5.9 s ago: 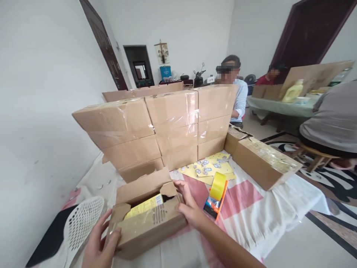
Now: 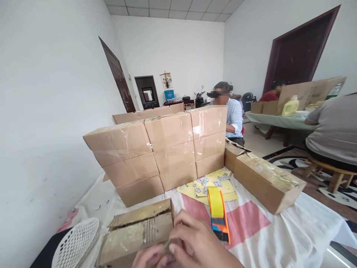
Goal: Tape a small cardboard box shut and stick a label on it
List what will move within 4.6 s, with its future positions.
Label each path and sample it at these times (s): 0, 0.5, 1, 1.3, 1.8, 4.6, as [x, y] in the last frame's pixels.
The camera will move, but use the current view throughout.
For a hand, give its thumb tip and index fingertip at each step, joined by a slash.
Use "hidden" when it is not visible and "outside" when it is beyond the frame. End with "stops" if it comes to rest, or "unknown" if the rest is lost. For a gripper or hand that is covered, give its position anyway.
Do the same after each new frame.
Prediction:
strip of clear tape: [166, 248] [160, 242] [156, 248] [169, 244] [156, 229] hidden
right hand: [172, 252]/[170, 252] [163, 241]/[159, 224] [158, 261]/[155, 246] [169, 229]/[176, 239] [152, 208]/[162, 215] [208, 173]/[210, 176]

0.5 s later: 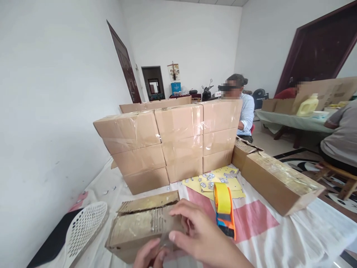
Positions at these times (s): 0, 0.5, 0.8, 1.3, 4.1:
strip of clear tape: [169, 232] [166, 239] [178, 235] [166, 220] hidden
right hand: [172, 232]/[169, 215] [168, 251]/[165, 236] [179, 221]/[185, 232] [162, 199]/[172, 206] [216, 169]/[217, 172]

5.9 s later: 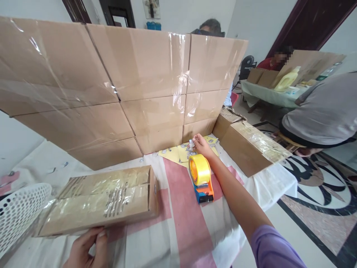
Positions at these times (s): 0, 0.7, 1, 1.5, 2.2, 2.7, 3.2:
small sticker label: [192, 143] [185, 155] [159, 184] [156, 187] stops
left hand: [102, 231]/[97, 228] [103, 231]/[98, 228] [68, 243]/[61, 248] [53, 229]/[66, 199] [55, 227]/[66, 194] [54, 230]/[64, 196] [51, 230]/[63, 197]
right hand: [192, 138]/[193, 141] [185, 150]/[190, 152] [161, 178]/[161, 177] [159, 185]/[161, 181] [159, 187]/[158, 182] [160, 187]/[158, 183] [157, 185]/[159, 180]

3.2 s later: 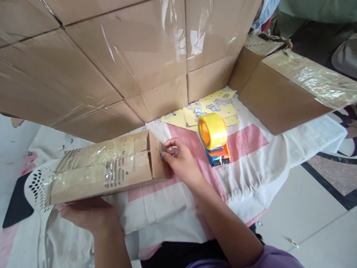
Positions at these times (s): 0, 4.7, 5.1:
small cardboard box with printed flaps: [107, 167] [276, 99] [276, 99]
green and white carton: hidden outside [81, 175]
left hand: [65, 200]/[67, 172] outside [66, 192]/[78, 166]

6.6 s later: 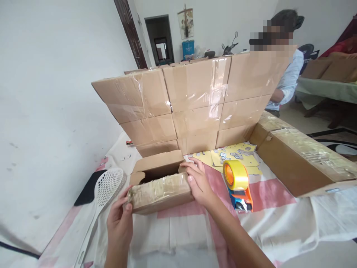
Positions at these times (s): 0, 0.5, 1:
left hand: [131, 201]/[127, 197] [140, 194]/[133, 176] [171, 193]/[172, 182]
right hand: [187, 176]/[180, 179] [186, 169]/[182, 170] [240, 178]/[244, 172]

